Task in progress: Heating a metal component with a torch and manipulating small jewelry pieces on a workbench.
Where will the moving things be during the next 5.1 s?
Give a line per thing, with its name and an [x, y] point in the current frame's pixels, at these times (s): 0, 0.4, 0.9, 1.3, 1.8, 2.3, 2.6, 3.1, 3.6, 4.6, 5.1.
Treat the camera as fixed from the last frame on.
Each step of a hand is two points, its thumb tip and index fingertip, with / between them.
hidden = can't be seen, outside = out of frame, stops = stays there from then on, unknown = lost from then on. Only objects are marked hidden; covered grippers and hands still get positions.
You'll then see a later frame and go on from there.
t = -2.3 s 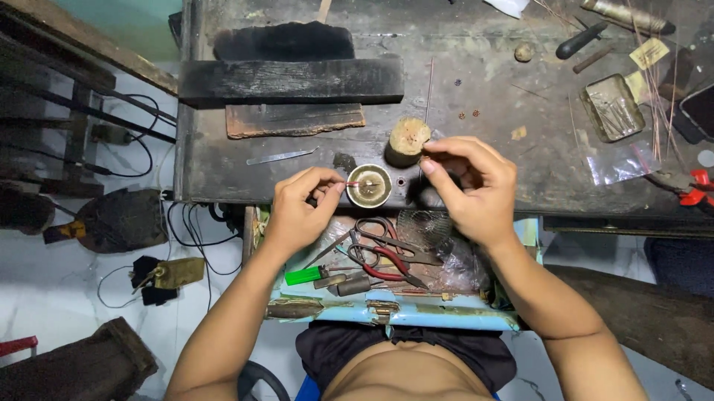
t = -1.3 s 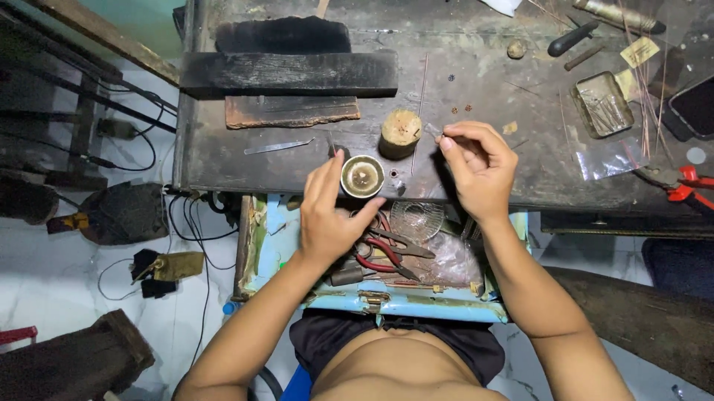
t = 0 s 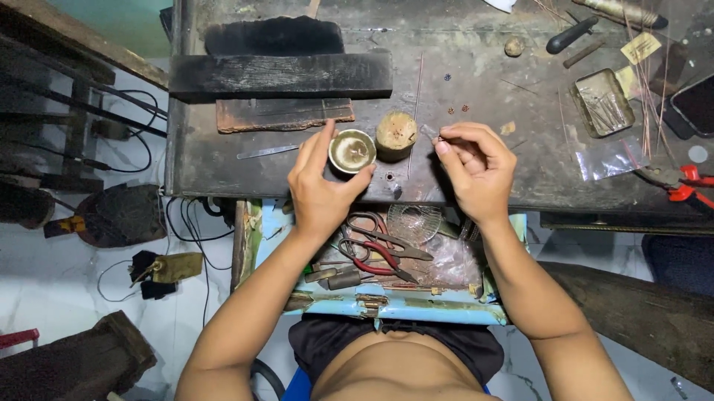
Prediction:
small round metal cup: [353, 151] [349, 176] [348, 181] [357, 179] stops
thin red-handled applicator: hidden hidden hidden hidden [322, 149] [344, 167] [345, 168] [347, 167] [347, 166] [350, 174] [358, 170]
small copper jewelry piece: [436, 138] [435, 140] [432, 144] [407, 165] [398, 172] [394, 168] [388, 169] [386, 168] stops
left hand: [371, 166]/[330, 121] [368, 191]/[332, 147] [365, 197]/[332, 154] [376, 194]/[339, 151] [315, 153]/[323, 139] [330, 167]/[332, 166] [331, 169]/[333, 168] [331, 168]/[333, 169] [336, 167]/[333, 169] [347, 174]/[348, 176] [352, 171]/[352, 172]
right hand: [442, 141]/[444, 133] [440, 142]/[444, 134] [435, 149]/[439, 139] [410, 168]/[413, 158] [399, 177]/[401, 166] [396, 174]/[400, 164] [387, 175]/[392, 170] stops

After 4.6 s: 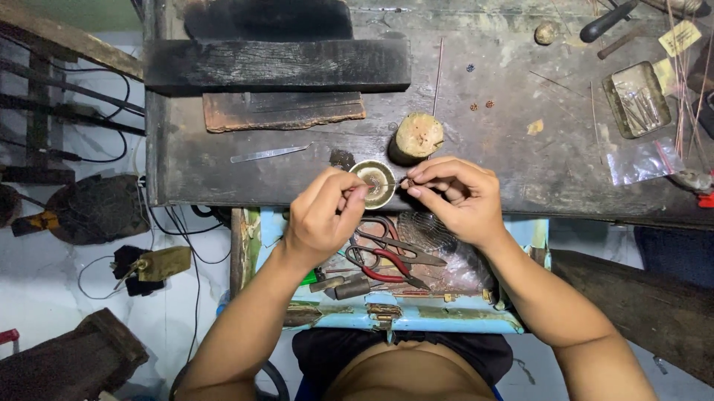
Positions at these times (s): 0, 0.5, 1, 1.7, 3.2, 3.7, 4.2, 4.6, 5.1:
small copper jewelry piece: [406, 183] [404, 184] [404, 184] [407, 182] [557, 133] [531, 134] stops
clear ribbed glass dish: [426, 229] [426, 229] [426, 229] [426, 229] [498, 21] [482, 23] stops
steel tweezers: [268, 153] [268, 153] [268, 153] [268, 153] hidden [292, 151] [387, 92] [463, 59] [463, 61]
left hand: [364, 187]/[365, 189] [372, 187]/[372, 187] [373, 188]/[374, 186] [346, 178]/[349, 181] [481, 27]/[477, 32] [281, 173]/[276, 163] [377, 89]/[374, 86] [435, 52]/[435, 53] [435, 53]/[437, 56]
right hand: [407, 187]/[415, 180] [406, 188]/[415, 183] [407, 187]/[416, 184] [410, 183]/[417, 178] [551, 143]/[570, 135] [531, 138]/[550, 127] [528, 139]/[549, 128] [534, 140]/[552, 131] [528, 142]/[546, 131]

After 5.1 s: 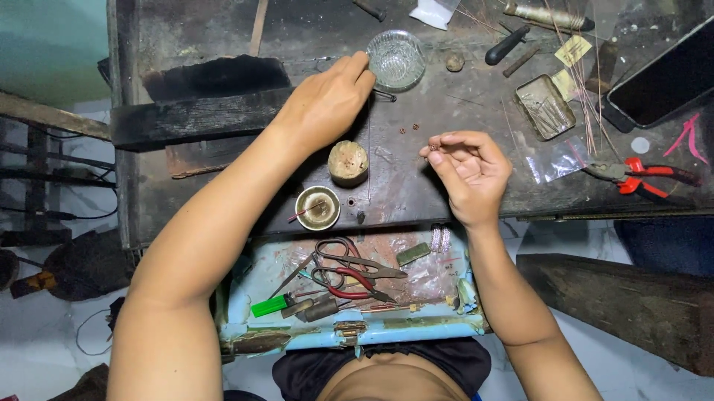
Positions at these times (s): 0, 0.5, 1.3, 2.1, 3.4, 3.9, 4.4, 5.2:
thin red-handled applicator: [305, 213] [305, 213] [305, 213] [302, 207] [302, 208] [318, 210] stops
small copper jewelry piece: [435, 145] [433, 146] [379, 187] [343, 204] [343, 202] [350, 201] stops
steel tweezers: [379, 94] [375, 59] [232, 197] stops
tiny dark metal ornament: [393, 99] [392, 63] hidden hidden hidden hidden hidden hidden
left hand: [352, 90]/[352, 93] [328, 66]/[347, 63] [282, 224]/[273, 208] [283, 213]/[285, 215] [285, 213]/[284, 218] [303, 209]/[303, 214] stops
right hand: [432, 154]/[444, 144] [431, 156]/[443, 144] [380, 190]/[387, 178] [344, 209]/[349, 201] [341, 206]/[346, 200] [348, 204]/[352, 195] [353, 202]/[354, 194] [355, 202]/[356, 194]

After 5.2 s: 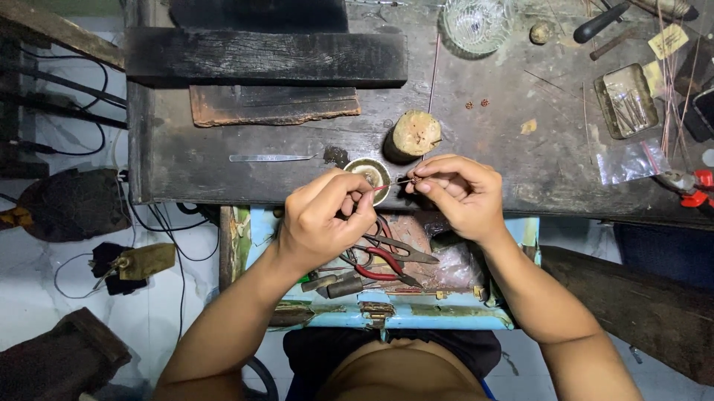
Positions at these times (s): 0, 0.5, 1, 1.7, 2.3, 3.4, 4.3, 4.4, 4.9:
thin red-handled applicator: [387, 186] [387, 186] [386, 189] [360, 186] [353, 179] [381, 191] [383, 190] [383, 191] [368, 190]
left hand: [367, 189]/[367, 195] [368, 190]/[369, 195] [371, 191]/[372, 196] [347, 186]/[346, 190] [337, 181]/[336, 184] [366, 191]/[365, 195] [368, 190]/[366, 194] [369, 193]/[368, 197] [353, 191]/[355, 193]

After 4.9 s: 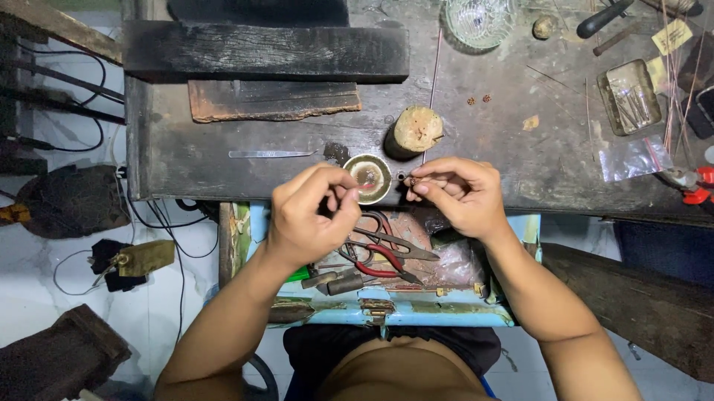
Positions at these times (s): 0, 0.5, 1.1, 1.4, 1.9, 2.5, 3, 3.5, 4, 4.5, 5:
thin red-handled applicator: [369, 186] [353, 174] [366, 188] [376, 190] [380, 188] [381, 188] [383, 189] [357, 180] [355, 176] stops
small copper jewelry piece: [411, 182] [411, 180] [411, 180] [410, 181] [409, 182] [408, 182] [409, 182] [413, 184] [390, 154] [319, 33] [331, 45]
left hand: [354, 187]/[356, 189] [336, 176]/[335, 179] [356, 188]/[357, 194] [364, 190]/[365, 196] [367, 189]/[365, 195] [367, 190]/[365, 194] [369, 190]/[366, 193] [341, 179]/[342, 183] [345, 170]/[337, 173] [331, 171]/[328, 169] [331, 168]/[328, 166]
right hand: [419, 184]/[418, 172] [417, 185]/[419, 174] [414, 183]/[416, 172] [417, 186]/[417, 170] [419, 186]/[417, 173] [421, 185]/[418, 173] [416, 184]/[414, 173] [415, 185]/[418, 177] [388, 157]/[387, 148] [340, 49]/[332, 40] [366, 46]/[365, 24]

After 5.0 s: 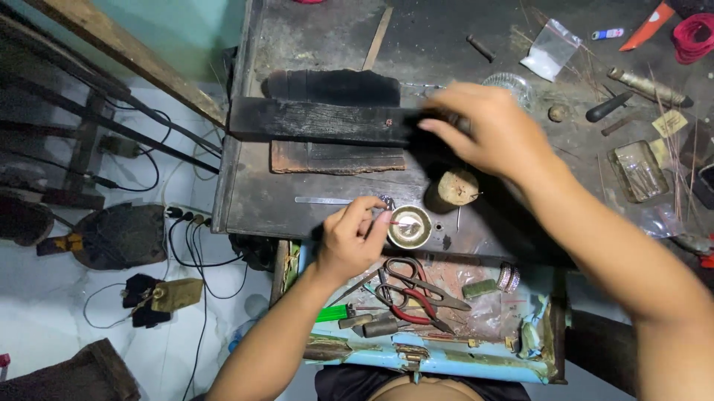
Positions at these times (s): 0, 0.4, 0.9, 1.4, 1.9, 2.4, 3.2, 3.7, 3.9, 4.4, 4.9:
light blue tool drawer: [415, 314] [415, 314] [415, 296] [413, 276] [420, 279] stops
green lighter: [332, 313] [332, 313] [332, 313] [332, 313] [332, 313] [332, 313] [332, 313] [349, 263] [337, 251] [341, 220] [398, 174]
metal gas torch with hose: hidden hidden hidden hidden hidden hidden [276, 300] [387, 273] [428, 232] [424, 243] [419, 230]
left hand: [388, 214]/[385, 212] [325, 336]/[326, 328] [368, 330]/[357, 319] [374, 290]/[361, 281] [126, 198]/[125, 191] [218, 136]/[216, 128] [319, 331]/[321, 327] [352, 272]/[361, 265] [346, 260]/[338, 258] [362, 218]/[361, 222] [393, 145]/[421, 176]
right hand: [424, 125]/[423, 110] [604, 328]/[608, 322] [578, 313]/[574, 301] [561, 279]/[565, 279] [478, 296]/[486, 290] [415, 292]/[423, 287] [343, 359]/[338, 339] [416, 299]/[396, 297] [436, 298]/[422, 272] [416, 319]/[434, 270] [400, 312]/[425, 258]

